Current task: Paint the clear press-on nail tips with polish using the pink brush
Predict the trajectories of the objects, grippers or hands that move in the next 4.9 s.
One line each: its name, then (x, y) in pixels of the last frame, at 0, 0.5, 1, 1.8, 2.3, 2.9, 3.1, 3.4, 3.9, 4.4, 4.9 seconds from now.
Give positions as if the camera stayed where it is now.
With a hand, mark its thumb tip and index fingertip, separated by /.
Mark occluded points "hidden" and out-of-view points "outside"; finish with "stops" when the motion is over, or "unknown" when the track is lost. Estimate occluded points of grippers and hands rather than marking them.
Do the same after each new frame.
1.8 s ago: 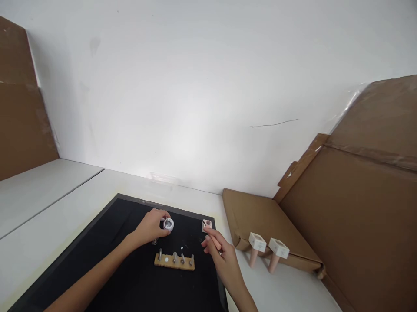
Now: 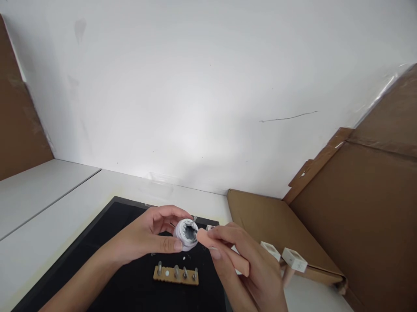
pink polish brush: (220, 250) (217, 248) (216, 245) (233, 237) (232, 230) (223, 231) (224, 233) (223, 242) (210, 245) (205, 240) (211, 239)
small white gel jar: (186, 234) (188, 234) (187, 235) (187, 235) (184, 220) (178, 226) (176, 225) (177, 227) (180, 230) stops
left hand: (184, 248)/(193, 220) (189, 248)/(194, 222) (187, 248)/(194, 222) (187, 246)/(194, 223) (186, 223)/(187, 211) (177, 231)/(184, 212) (175, 235)/(182, 212) (178, 240)/(185, 215) (181, 241)/(188, 216) stops
right hand: (213, 239)/(207, 243) (210, 239)/(205, 242) (207, 235)/(203, 242) (239, 217)/(221, 230) (235, 213)/(225, 222) (221, 228)/(221, 225) (223, 235)/(220, 234) (219, 246)/(206, 241) (213, 248)/(191, 236) (209, 245)/(189, 234) (211, 241)/(198, 238)

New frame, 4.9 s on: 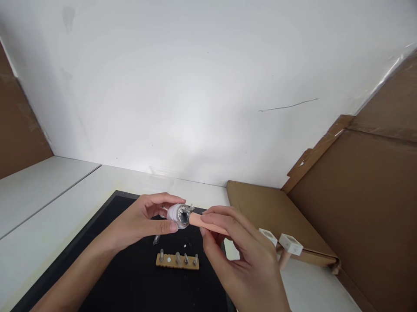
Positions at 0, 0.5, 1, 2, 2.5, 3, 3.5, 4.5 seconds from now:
pink polish brush: (208, 224) (207, 225) (206, 225) (207, 218) (208, 218) (218, 214) (225, 210) (229, 207)
small white gel jar: (179, 216) (179, 217) (179, 216) (180, 218) (180, 218) (180, 212) (183, 232) (178, 233)
clear nail tip on a holder: (156, 239) (156, 239) (156, 239) (156, 239) (156, 239) (156, 239) (156, 239) (160, 228)
left hand: (180, 226)/(188, 204) (180, 227)/(188, 205) (181, 225)/(188, 203) (180, 228)/(189, 206) (179, 227)/(187, 205) (181, 218)/(184, 204) (183, 240)/(185, 227) (166, 232)/(167, 227)
right hand: (209, 225)/(196, 222) (209, 227)/(196, 223) (210, 228)/(196, 222) (202, 215)/(200, 217) (203, 211)/(201, 218) (215, 205)/(213, 213) (222, 200)/(220, 207) (226, 200)/(223, 205)

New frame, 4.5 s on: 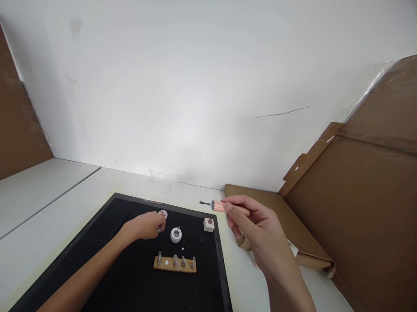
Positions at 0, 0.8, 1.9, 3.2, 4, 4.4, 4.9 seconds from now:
pink polish brush: (225, 207) (221, 206) (225, 262) (216, 255) (224, 257) (220, 255) (227, 253)
clear nail tip on a holder: (159, 229) (165, 198) hidden hidden hidden hidden hidden
left hand: (164, 234)/(165, 229) (175, 205)/(180, 202) (180, 228)/(186, 233) (180, 230)/(185, 235) (180, 229)/(187, 236) (180, 228)/(185, 235) (181, 233)/(185, 235)
right hand: (223, 200)/(220, 205) (218, 200)/(216, 202) (211, 257)/(201, 261) (205, 247)/(193, 253) (210, 242)/(199, 255) (208, 238)/(198, 254) (210, 242)/(200, 247)

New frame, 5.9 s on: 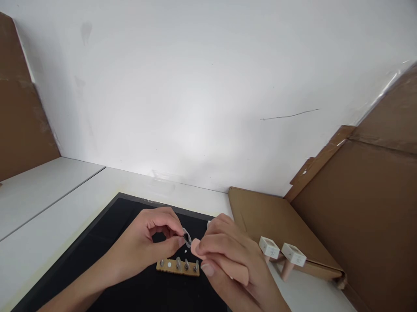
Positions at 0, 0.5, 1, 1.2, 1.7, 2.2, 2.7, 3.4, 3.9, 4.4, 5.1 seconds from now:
pink polish brush: (218, 261) (223, 266) (228, 261) (222, 262) (229, 263) (228, 260) (221, 257) (226, 268) (230, 261) (233, 255) (235, 239)
clear nail tip on a holder: (187, 237) (187, 238) (187, 243) (188, 243) (185, 241) (187, 243) (189, 243) (188, 235) (187, 236) (188, 239) (183, 218)
left hand: (183, 239)/(186, 242) (181, 239)/(186, 244) (185, 243)/(188, 248) (185, 243)/(190, 248) (185, 239)/(188, 247) (187, 241)/(190, 249) (185, 243)/(188, 250) (184, 236)/(186, 246) (184, 236)/(186, 245) (186, 238)/(190, 246) (187, 217)/(183, 224)
right hand: (203, 252)/(198, 261) (204, 252)/(204, 267) (208, 253)/(204, 258) (208, 249)/(205, 262) (211, 246)/(209, 262) (210, 252)/(206, 257) (205, 254)/(200, 257) (207, 252)/(208, 270) (211, 249)/(209, 260) (217, 253)/(209, 253) (225, 231)/(215, 236)

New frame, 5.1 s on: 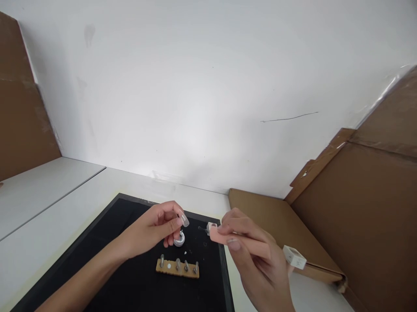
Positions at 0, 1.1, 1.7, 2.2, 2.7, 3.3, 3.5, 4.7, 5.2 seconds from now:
pink polish brush: (236, 241) (254, 242) (254, 240) (258, 242) (257, 242) (242, 241) (243, 245) (213, 234) (210, 233)
small white gel jar: (179, 239) (179, 239) (179, 239) (179, 239) (179, 238) (185, 226) (187, 230) (185, 223) (186, 224)
clear nail tip on a holder: (184, 219) (174, 228) (169, 244) (167, 243) hidden hidden hidden hidden hidden
left hand: (188, 218)/(184, 225) (177, 230)/(179, 226) (171, 244)/(173, 241) (169, 239)/(172, 235) (178, 249)/(187, 225) (185, 233)/(189, 206) (186, 236)/(190, 210) (189, 233)/(185, 217) (186, 231)/(185, 216)
right hand: (226, 232)/(217, 238) (240, 228)/(236, 240) (239, 226)/(236, 238) (243, 227)/(239, 239) (244, 229)/(240, 241) (228, 232)/(223, 231) (226, 241)/(218, 236) (203, 228)/(200, 230) (202, 232)/(196, 229)

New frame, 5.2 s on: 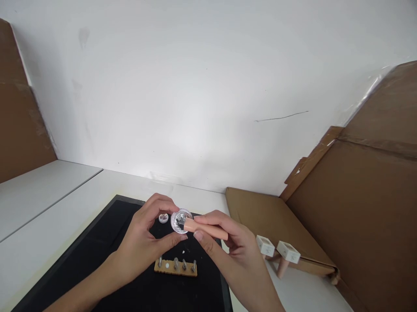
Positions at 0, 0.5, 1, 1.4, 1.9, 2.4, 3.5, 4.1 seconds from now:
pink polish brush: (204, 228) (221, 226) (224, 228) (218, 237) (212, 240) (223, 242) (228, 236) (221, 217)
small white gel jar: (181, 221) (178, 218) (181, 227) (184, 231) (185, 231) (185, 238) (185, 231) (185, 238)
left hand: (181, 228)/(180, 214) (182, 229)/(179, 210) (179, 235)/(184, 213) (185, 242)/(190, 219) (187, 241)/(191, 218) (183, 240)/(191, 225) (183, 230)/(188, 212) (188, 242)/(195, 224)
right hand: (196, 228)/(191, 225) (214, 220)/(209, 222) (216, 223)/(212, 222) (209, 228)/(207, 234) (203, 230)/(205, 242) (213, 230)/(218, 245) (219, 231)/(219, 232) (214, 228)/(196, 216)

